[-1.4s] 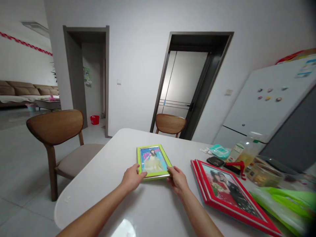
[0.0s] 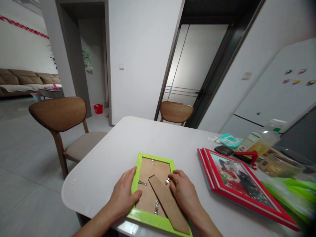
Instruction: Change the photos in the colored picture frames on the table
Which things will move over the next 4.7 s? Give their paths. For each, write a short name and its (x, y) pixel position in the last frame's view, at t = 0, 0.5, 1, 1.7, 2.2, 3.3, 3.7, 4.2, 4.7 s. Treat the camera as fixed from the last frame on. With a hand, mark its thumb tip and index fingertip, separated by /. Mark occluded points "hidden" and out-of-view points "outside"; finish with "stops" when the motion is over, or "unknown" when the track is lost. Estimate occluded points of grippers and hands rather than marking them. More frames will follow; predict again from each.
lime green picture frame: (156, 193) (156, 190) (156, 190) (154, 193) (154, 192) (167, 201) (163, 194) (167, 195) (165, 190)
brown backing board with stand: (156, 191) (156, 187) (154, 190) (151, 189) (153, 191) (132, 184) (106, 183) (99, 182) (99, 182)
blue photo of woman in yellow dress: hidden hidden hidden hidden hidden (175, 198) (175, 198) (168, 201) (137, 180)
beige insert card with couple picture: hidden hidden hidden hidden hidden (156, 187) (156, 187) (160, 173) (123, 158)
left hand: (137, 190)/(136, 168) (135, 190)/(135, 169) (135, 191)/(135, 170) (134, 191)/(136, 169) (134, 191)/(137, 168) (124, 171)/(126, 169) (98, 169)/(95, 160) (168, 207)/(169, 174) (121, 175)/(120, 167)
right hand: (173, 180)/(167, 178) (140, 181)/(140, 184) (142, 175)/(141, 180) (151, 194)/(148, 187) (152, 165)/(149, 164) (168, 180)/(167, 168) (181, 186)/(180, 173) (177, 181)/(184, 164) (185, 186)/(187, 177)

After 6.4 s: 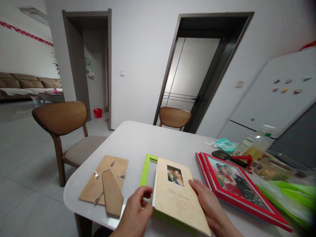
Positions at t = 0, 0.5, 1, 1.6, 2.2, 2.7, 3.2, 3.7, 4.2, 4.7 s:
lime green picture frame: (152, 176) (152, 176) (152, 176) (152, 176) (152, 176) (157, 183) (156, 181) (154, 183) stops
brown backing board with stand: (106, 182) (106, 182) (106, 182) (106, 183) (162, 182) (157, 181) (155, 179) (153, 180) (156, 183) (154, 180)
beige insert card with couple picture: (179, 194) (165, 183) (163, 187) (164, 188) hidden hidden hidden hidden hidden hidden
left hand: (157, 204)/(158, 194) (150, 214)/(155, 202) (139, 221)/(146, 204) (93, 213)/(102, 197) (160, 211)/(160, 207) (148, 220)/(149, 204) (146, 218)/(148, 205) (145, 215)/(147, 203) (145, 216)/(145, 205) (143, 212)/(145, 204)
right hand: (186, 179)/(183, 179) (175, 173)/(170, 167) (169, 176)/(172, 172) (119, 204)/(114, 185) (179, 205)/(174, 192) (164, 208)/(156, 201) (157, 200)/(154, 202) (165, 195)/(157, 191) (173, 184)/(167, 182) (147, 179)/(143, 181)

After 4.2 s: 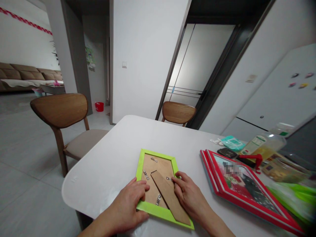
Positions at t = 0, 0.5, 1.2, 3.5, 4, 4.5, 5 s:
lime green picture frame: (160, 185) (158, 184) (159, 186) (259, 182) (183, 147) (161, 137) (163, 136)
blue photo of woman in yellow dress: hidden hidden hidden (255, 180) (182, 146) (161, 136) (163, 136)
stack of red picture frames: (241, 184) (241, 184) (241, 184) (242, 193) (180, 160) (159, 149) (160, 141)
left hand: (146, 216)/(146, 205) (144, 212)/(146, 204) (143, 213)/(147, 202) (240, 200)/(232, 181) (168, 157)/(163, 145) (145, 148)/(141, 141) (171, 155)/(156, 129)
right hand: (176, 182)/(170, 180) (149, 177)/(144, 178) (152, 164)/(149, 163) (285, 196)/(279, 197) (197, 156)/(193, 154) unknown

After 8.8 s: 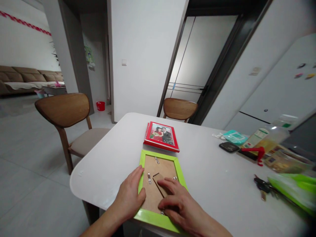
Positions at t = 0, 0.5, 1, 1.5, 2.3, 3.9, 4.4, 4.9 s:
lime green picture frame: (160, 188) (160, 189) (159, 189) (158, 198) (167, 192) (173, 188) stops
brown backing board with stand: (160, 186) (159, 188) (158, 188) (158, 180) (109, 175) stops
blue photo of woman in yellow dress: hidden hidden hidden hidden (187, 203) (148, 184) (182, 186) hidden
beige insert card with couple picture: hidden hidden hidden hidden (161, 184) hidden hidden (190, 187)
left hand: (142, 189)/(145, 168) (140, 190)/(144, 169) (139, 190)/(142, 168) (147, 179)/(148, 172) (139, 197)/(139, 170) (139, 184)/(140, 172) (164, 193)/(167, 184) (170, 207)/(168, 192)
right hand: (167, 208)/(159, 209) (160, 162)/(158, 162) (157, 177)/(156, 167) (165, 184)/(160, 171) (187, 182)/(187, 168) (170, 178)/(164, 170) unknown

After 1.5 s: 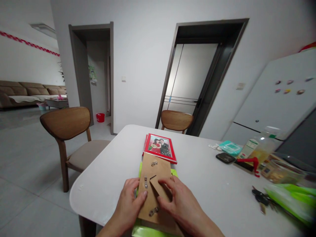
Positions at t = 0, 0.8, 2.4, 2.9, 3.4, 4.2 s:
lime green picture frame: (157, 211) (167, 206) (172, 202) stops
brown backing board with stand: (156, 191) (111, 186) stops
blue photo of woman in yellow dress: hidden (183, 213) (146, 195) (175, 195) hidden hidden
beige insert card with couple picture: hidden (158, 196) hidden hidden (185, 198) (172, 200)
left hand: (146, 191)/(147, 184) (138, 210)/(138, 183) (138, 195)/(139, 184) (160, 202)/(164, 194) (167, 217)/(166, 203) outside/(164, 214)
right hand: (163, 196)/(158, 183) (184, 194)/(184, 180) (167, 190)/(162, 183) unknown

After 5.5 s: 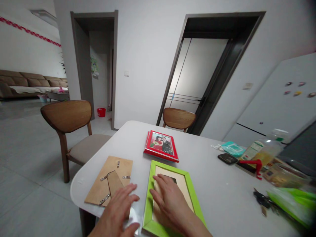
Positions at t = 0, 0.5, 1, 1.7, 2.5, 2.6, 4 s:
lime green picture frame: (171, 199) (171, 199) (171, 199) (169, 193) (170, 195) stops
brown backing board with stand: (111, 181) (116, 187) (175, 199) (170, 189) (172, 192) (172, 191) (169, 187)
beige insert card with couple picture: (174, 192) (174, 201) hidden hidden hidden hidden hidden
left hand: (135, 223)/(138, 201) (100, 211)/(106, 193) (165, 230)/(167, 211) (163, 230)/(165, 217) (160, 229)/(163, 213) (161, 229)/(163, 213) (161, 233)/(161, 218)
right hand: (153, 190)/(152, 179) (125, 206)/(121, 183) (191, 227)/(182, 210) (181, 216)/(173, 202) (185, 191)/(181, 187) (184, 191)/(181, 189) (159, 191)/(151, 187)

